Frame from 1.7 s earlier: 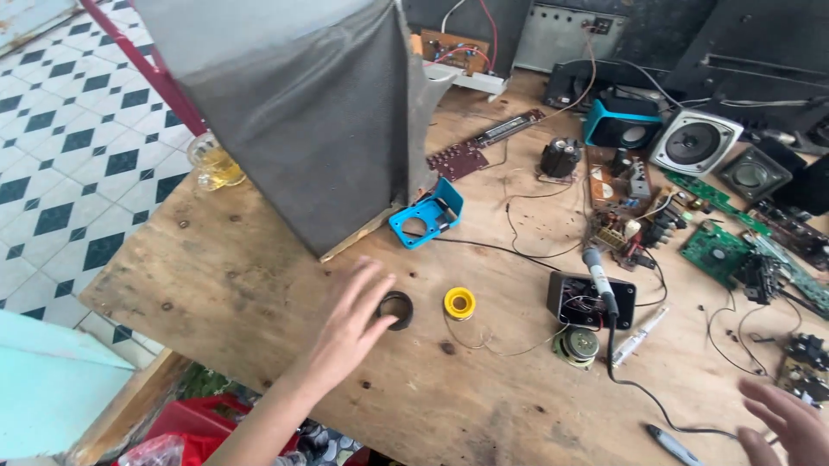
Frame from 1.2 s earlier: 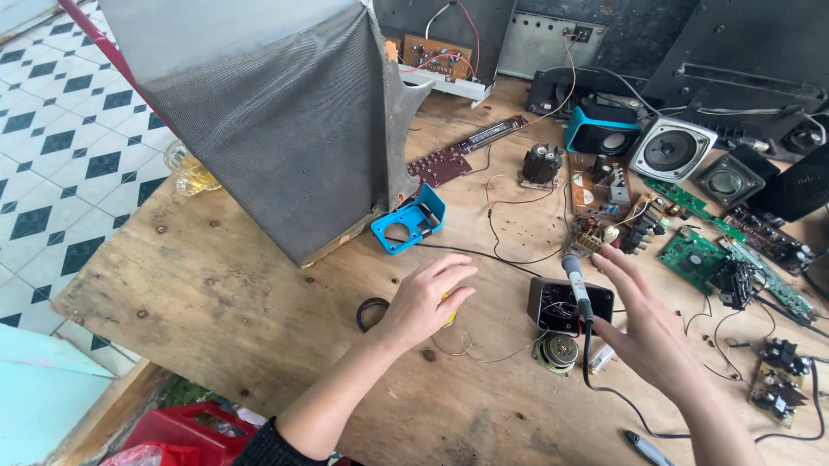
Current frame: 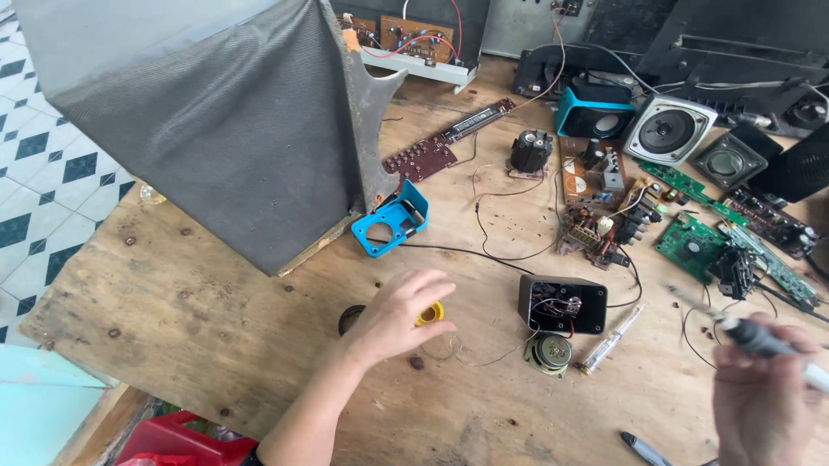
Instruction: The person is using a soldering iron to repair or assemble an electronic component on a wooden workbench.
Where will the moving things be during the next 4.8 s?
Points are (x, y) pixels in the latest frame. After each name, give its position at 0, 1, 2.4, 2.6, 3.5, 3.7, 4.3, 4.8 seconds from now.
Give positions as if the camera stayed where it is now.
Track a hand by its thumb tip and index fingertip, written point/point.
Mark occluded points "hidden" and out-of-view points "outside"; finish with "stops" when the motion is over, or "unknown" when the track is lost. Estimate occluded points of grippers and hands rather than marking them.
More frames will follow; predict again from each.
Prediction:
grey soldering iron: (775, 348) (711, 371) (709, 370) (700, 362) (685, 372) (687, 362) (720, 351) (703, 348)
left hand: (456, 328)/(457, 289) (561, 306)/(542, 284) (548, 301)/(535, 304) (550, 304)/(537, 310) stops
right hand: (784, 354)/(776, 335) (700, 350)/(691, 341) (703, 356)/(692, 344) (700, 353)/(689, 342) (664, 356)/(661, 344) (654, 348)/(650, 334) (655, 333)/(650, 329) (631, 332)/(622, 323)

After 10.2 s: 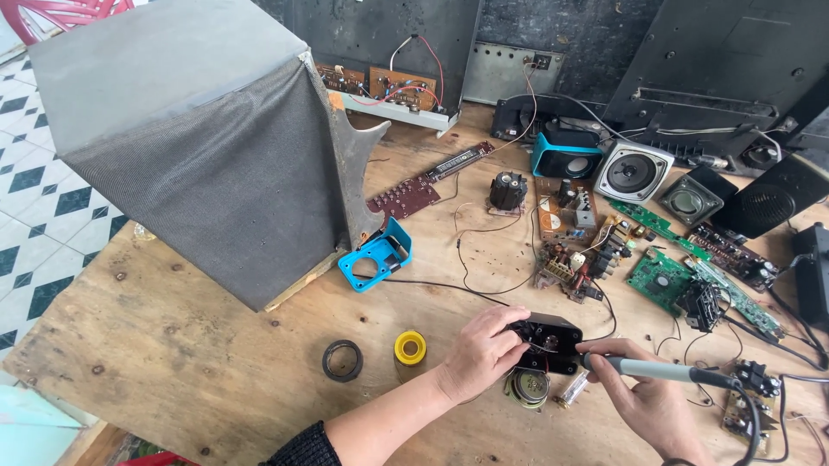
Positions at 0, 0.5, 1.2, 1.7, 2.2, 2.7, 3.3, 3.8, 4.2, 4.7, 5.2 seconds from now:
grey soldering iron: (648, 369) (646, 369) (662, 366) (670, 374) (668, 377) (666, 378) (660, 377) (658, 377) stops
right hand: (592, 359)/(581, 350) (589, 360)/(578, 352) (613, 356)/(602, 352) (605, 352)/(600, 351) (607, 352)/(604, 352) (606, 352)/(601, 352) (603, 351)/(599, 350) (599, 352)/(594, 351) (596, 353)/(592, 351) stops

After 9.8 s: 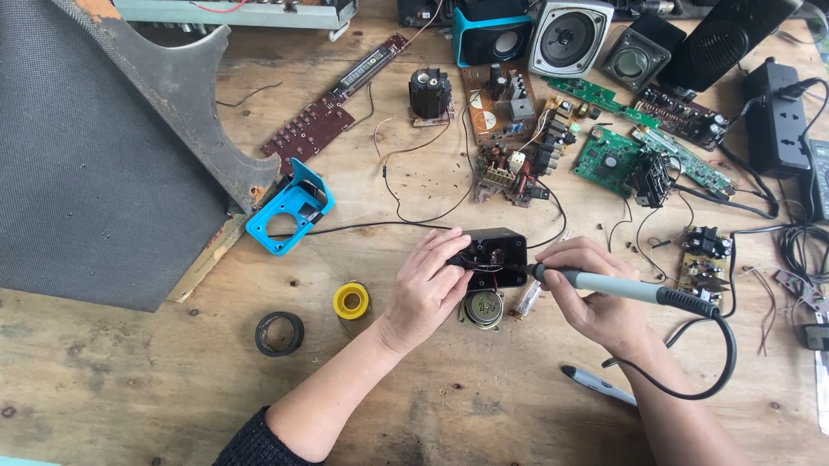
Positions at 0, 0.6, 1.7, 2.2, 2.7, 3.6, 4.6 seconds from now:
left hand: (472, 267)/(462, 274) (477, 269)/(468, 265) (486, 313)/(482, 266) (479, 292)/(475, 270) (481, 280)/(474, 268) (479, 280)/(475, 266) (484, 281)/(486, 265)

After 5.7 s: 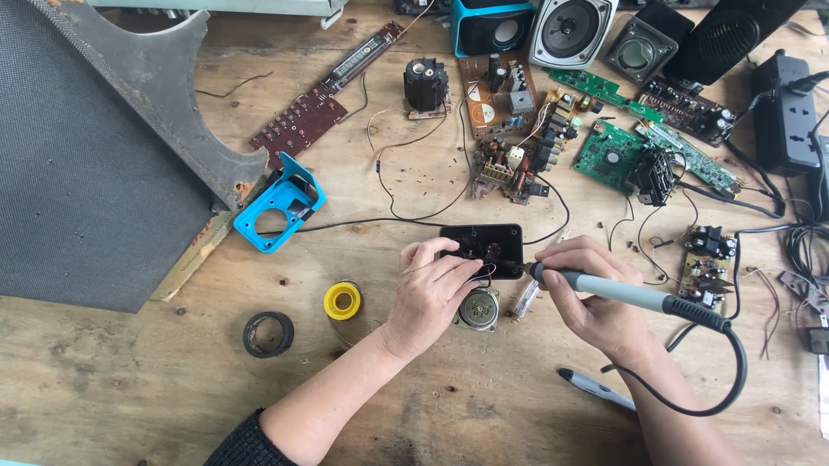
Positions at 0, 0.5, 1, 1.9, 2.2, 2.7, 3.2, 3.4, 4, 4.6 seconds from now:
grey soldering iron: (614, 290) (614, 298) (603, 295) (607, 302) (605, 300) (598, 294) (579, 270) (582, 270) (584, 256) (585, 263)
right hand: (542, 265)/(540, 266) (539, 268)/(537, 269) (535, 270)/(531, 271) (531, 276)/(531, 276) (532, 274)/(530, 275) (525, 276)/(528, 269) (522, 267)/(520, 240) (526, 271)/(532, 243) (532, 255)/(548, 226) (527, 258)/(541, 239)

